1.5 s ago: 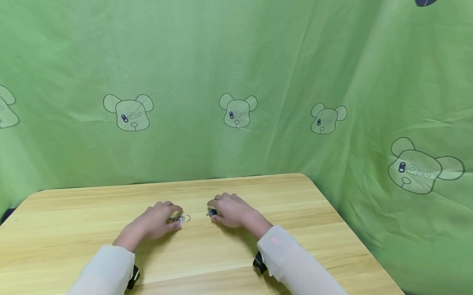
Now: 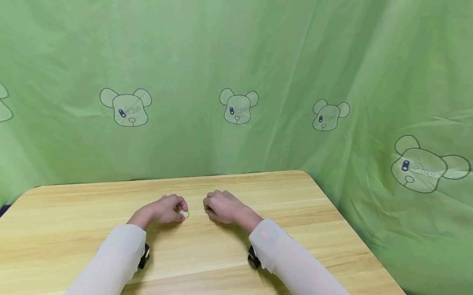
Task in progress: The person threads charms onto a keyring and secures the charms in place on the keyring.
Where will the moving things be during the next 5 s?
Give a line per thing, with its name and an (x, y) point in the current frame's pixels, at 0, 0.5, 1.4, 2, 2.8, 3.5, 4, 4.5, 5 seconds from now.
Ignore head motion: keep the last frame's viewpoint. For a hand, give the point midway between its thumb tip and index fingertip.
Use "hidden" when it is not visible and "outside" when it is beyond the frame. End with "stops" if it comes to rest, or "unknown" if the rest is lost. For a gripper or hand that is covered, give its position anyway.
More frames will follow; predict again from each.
metal keyring with key: (184, 215) (184, 215) (181, 216) (186, 208) (191, 191) (195, 184) stops
left hand: (198, 215) (197, 214) (193, 213) (197, 206) (202, 188) (205, 182) stops
right hand: (220, 211) (222, 211) (220, 210) (218, 203) (212, 185) (214, 179) stops

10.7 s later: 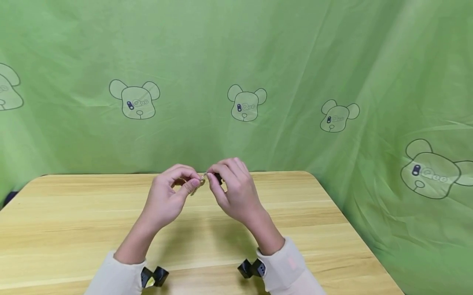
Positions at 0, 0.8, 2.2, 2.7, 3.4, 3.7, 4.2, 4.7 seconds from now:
left hand: (212, 180) (210, 176) stops

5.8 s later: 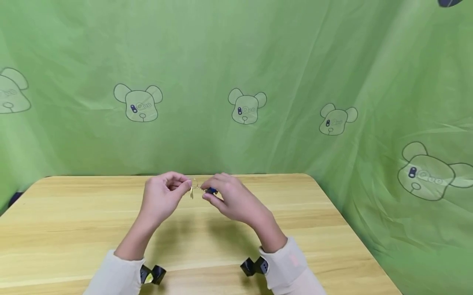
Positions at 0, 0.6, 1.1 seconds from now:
metal keyring with key: (193, 188) (190, 204) (196, 218)
small dark blue charm: (211, 191) (207, 205) (210, 217)
left hand: (203, 182) (200, 199) (206, 211)
right hand: (214, 192) (212, 208) (219, 220)

